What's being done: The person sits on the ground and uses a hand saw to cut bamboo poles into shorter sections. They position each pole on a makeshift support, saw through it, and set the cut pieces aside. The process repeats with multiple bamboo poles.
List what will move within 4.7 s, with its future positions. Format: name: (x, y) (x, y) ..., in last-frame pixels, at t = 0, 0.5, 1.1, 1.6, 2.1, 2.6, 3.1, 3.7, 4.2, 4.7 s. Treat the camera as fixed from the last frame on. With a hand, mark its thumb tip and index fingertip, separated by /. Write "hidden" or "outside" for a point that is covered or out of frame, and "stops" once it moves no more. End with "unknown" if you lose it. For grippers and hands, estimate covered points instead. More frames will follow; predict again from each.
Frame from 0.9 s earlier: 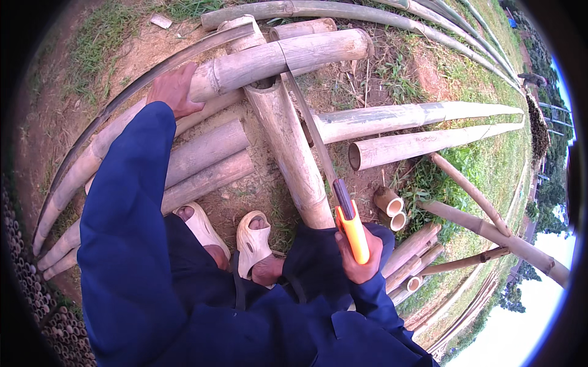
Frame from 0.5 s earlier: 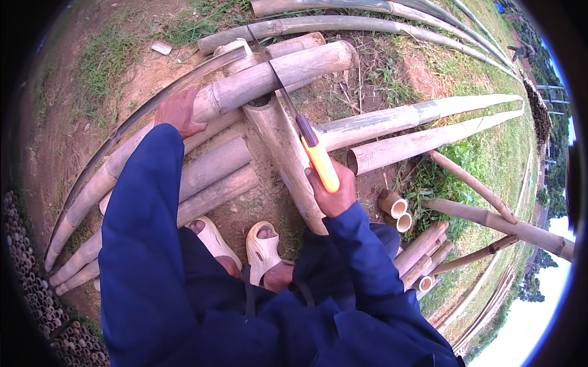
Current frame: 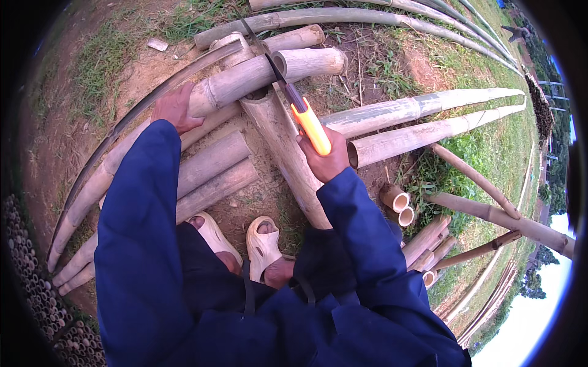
hand saw with orange handle: (285, 84) (283, 80) (296, 129) (308, 142) (355, 173) (417, 242) (395, 242) (391, 231) hidden hidden
long thick bamboo pole: (133, 142) (147, 125) (145, 127) (150, 123) (152, 119) (125, 161) (125, 161) (125, 161) (125, 161) (104, 185)
left hand: (198, 120)/(191, 85) (196, 119)/(188, 85) (191, 121)/(185, 89) (190, 119)/(183, 87) (192, 119)/(184, 87) (162, 119)/(154, 79) (124, 257)/(130, 242) (161, 298)/(138, 271) (157, 332)/(123, 309) (154, 327)/(126, 306)
right hand: (301, 142)/(305, 140) (295, 136)/(300, 136) (312, 182)/(312, 172) (330, 196)/(327, 183) (375, 246)/(377, 230) (404, 288)/(410, 283) (376, 272)/(380, 271) (382, 245)/(383, 240) (282, 80)/(296, 66) (281, 57)/(291, 60)

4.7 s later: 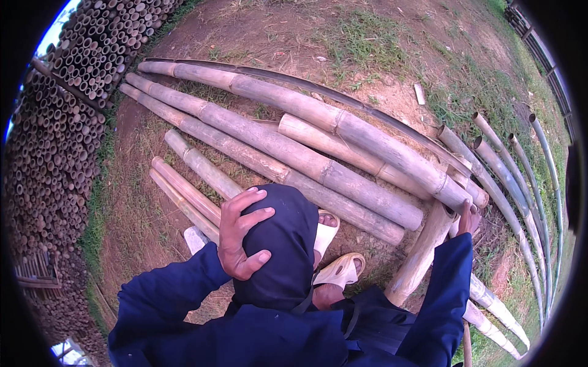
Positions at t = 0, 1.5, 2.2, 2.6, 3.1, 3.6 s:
long thick bamboo pole: (317, 114) (383, 171) stops
short hollow bamboo section: (460, 234) (460, 234) (456, 223) (488, 266) outside outside
left hand: (270, 252)/(269, 209) (282, 251)/(283, 201) (284, 249)/(282, 198) (298, 245)/(300, 196) (345, 199)/(352, 174) (432, 240)/(443, 223)
right hand: (467, 198)/(465, 203) (458, 214)/(457, 216) (450, 221)/(464, 213) (483, 264)/(501, 272) outside outside

